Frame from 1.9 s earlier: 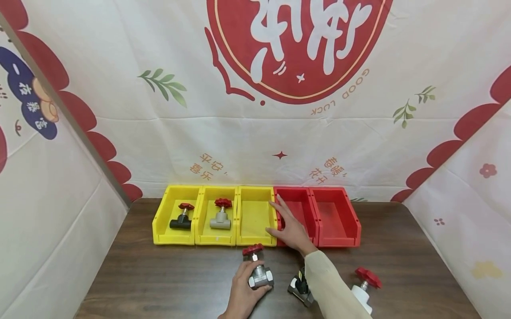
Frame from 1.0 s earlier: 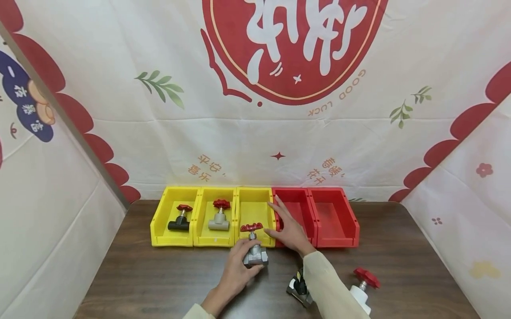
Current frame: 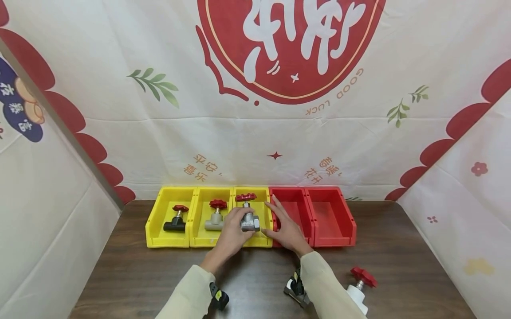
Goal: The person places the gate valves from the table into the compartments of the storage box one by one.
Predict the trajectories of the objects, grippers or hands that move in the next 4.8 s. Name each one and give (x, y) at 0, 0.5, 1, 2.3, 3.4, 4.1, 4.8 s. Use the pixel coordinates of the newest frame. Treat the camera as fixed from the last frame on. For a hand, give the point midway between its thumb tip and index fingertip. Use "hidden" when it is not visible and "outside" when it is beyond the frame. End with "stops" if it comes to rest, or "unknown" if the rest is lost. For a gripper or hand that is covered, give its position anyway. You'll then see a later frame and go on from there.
silver gate valve with red handwheel: (248, 217) (253, 212) (258, 212) (258, 217) stops
left hand: (263, 222) (265, 218) (269, 218) (271, 223) (270, 223) (262, 209) (254, 218)

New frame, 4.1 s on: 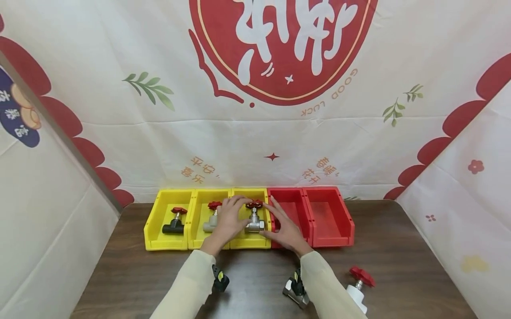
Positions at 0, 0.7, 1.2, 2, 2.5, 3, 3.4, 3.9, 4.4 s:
left hand: (259, 210) (252, 219) (251, 215) stops
right hand: (269, 218) (270, 218) (270, 217) (271, 219) (287, 239) (307, 276) (322, 305) unknown

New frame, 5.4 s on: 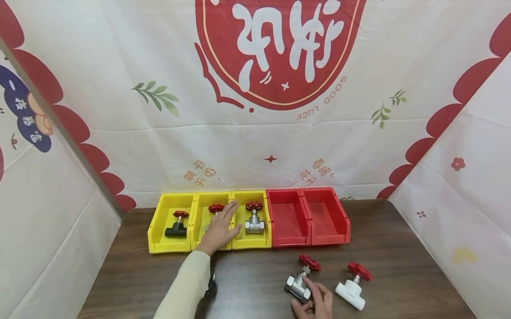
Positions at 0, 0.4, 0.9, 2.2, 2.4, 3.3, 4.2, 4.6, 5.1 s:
silver gate valve with red handwheel: (300, 281) (301, 280) (300, 280) (299, 279) (299, 278) (295, 271) (289, 245) (291, 234) (290, 223)
right hand: (306, 288) (306, 281) (300, 279) (297, 282) (297, 282) (294, 274) (291, 250) (292, 240) (291, 230)

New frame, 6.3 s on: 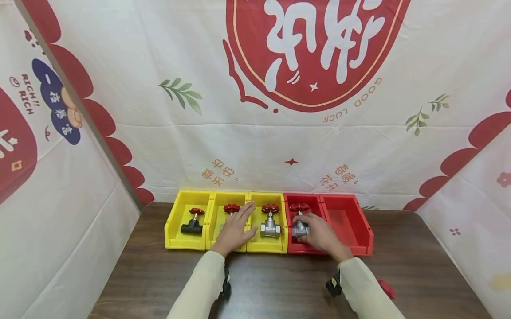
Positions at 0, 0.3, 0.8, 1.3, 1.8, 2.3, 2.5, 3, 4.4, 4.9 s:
right hand: (302, 232) (303, 233) (303, 233) (304, 232) (306, 230) (307, 231) (307, 231) (306, 232) (348, 264) (368, 289)

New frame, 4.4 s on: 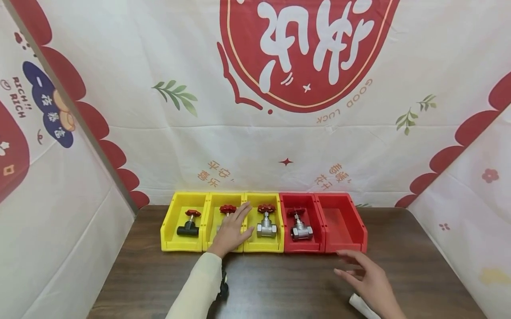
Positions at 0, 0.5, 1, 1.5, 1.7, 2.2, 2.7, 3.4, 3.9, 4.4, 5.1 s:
white gate valve with red handwheel: (362, 303) (362, 303) (362, 303) (376, 302) (376, 302) (372, 299) (369, 294) (358, 255) (350, 235) (343, 224) (337, 221)
right hand: (343, 261) (363, 285) (374, 297) (373, 301) (372, 299) (363, 298) (361, 296) (356, 260) (351, 243) (344, 232) (337, 229)

